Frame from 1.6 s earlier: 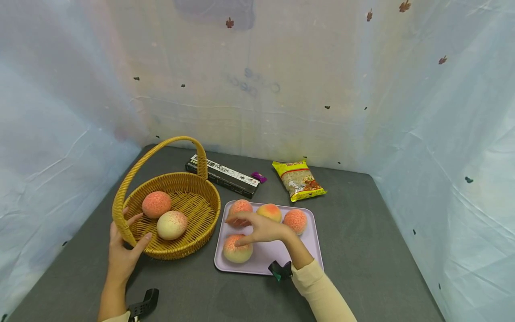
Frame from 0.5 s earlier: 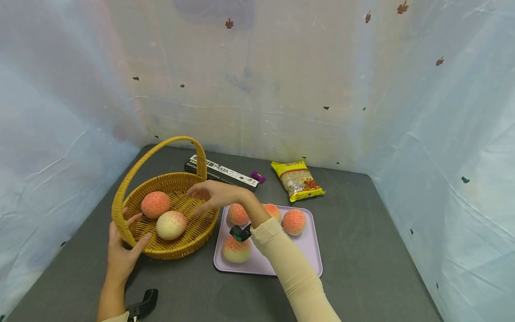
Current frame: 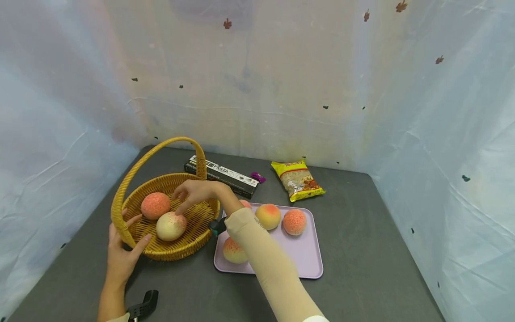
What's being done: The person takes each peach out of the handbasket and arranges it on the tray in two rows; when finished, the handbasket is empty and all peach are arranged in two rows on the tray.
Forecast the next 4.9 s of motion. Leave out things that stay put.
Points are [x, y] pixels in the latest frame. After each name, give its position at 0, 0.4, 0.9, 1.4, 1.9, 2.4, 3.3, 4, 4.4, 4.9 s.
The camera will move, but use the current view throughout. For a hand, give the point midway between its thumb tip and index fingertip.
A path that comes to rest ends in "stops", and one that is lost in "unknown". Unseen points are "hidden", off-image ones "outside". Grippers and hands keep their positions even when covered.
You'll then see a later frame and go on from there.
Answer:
cream and pink speckled peach: [171, 226] [171, 226] [171, 227] [173, 227] [179, 219] [177, 207] [204, 202] [251, 220] [266, 236] [270, 247]
right hand: [168, 207] [167, 218] [160, 222] [160, 225] [167, 221] [167, 208] [195, 202] [246, 219] [261, 237] [266, 248]

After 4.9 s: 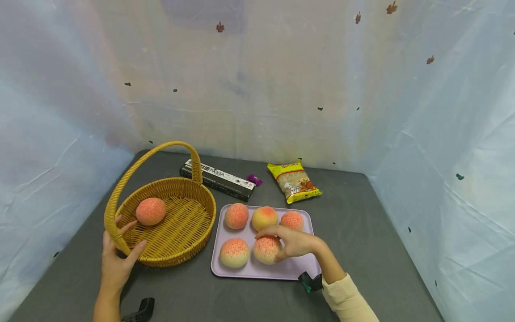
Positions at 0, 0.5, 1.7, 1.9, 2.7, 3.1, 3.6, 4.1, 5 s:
right hand: [263, 251] [264, 257] [260, 257] [260, 255] [255, 238] [250, 236] [241, 229] [227, 221] [180, 206]

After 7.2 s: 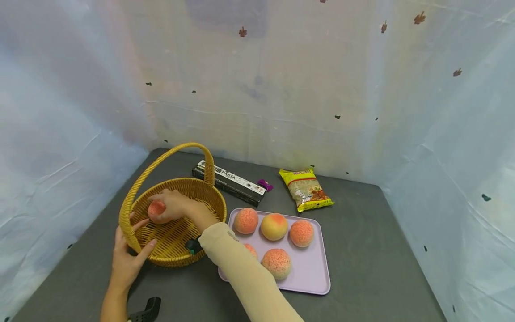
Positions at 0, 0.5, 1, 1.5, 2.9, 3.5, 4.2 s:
cream and pink speckled peach: [161, 210] [161, 212] [163, 214] [178, 222] [196, 203] [237, 203] [284, 222]
right hand: [145, 211] [145, 215] [154, 214] [162, 225] [186, 203] [228, 203] [278, 221]

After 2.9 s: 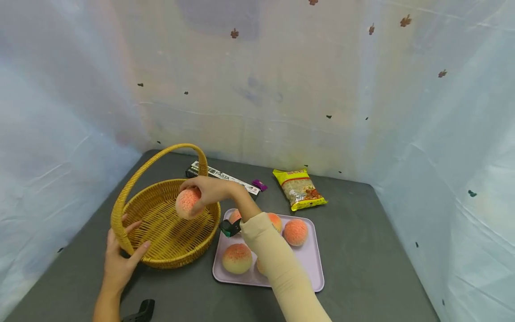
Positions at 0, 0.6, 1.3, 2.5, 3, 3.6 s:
cream and pink speckled peach: [190, 203] [230, 202] [277, 221] [311, 253] [307, 268] [303, 266]
right hand: [179, 203] [221, 202] [271, 220] [306, 252] [303, 266] [298, 265]

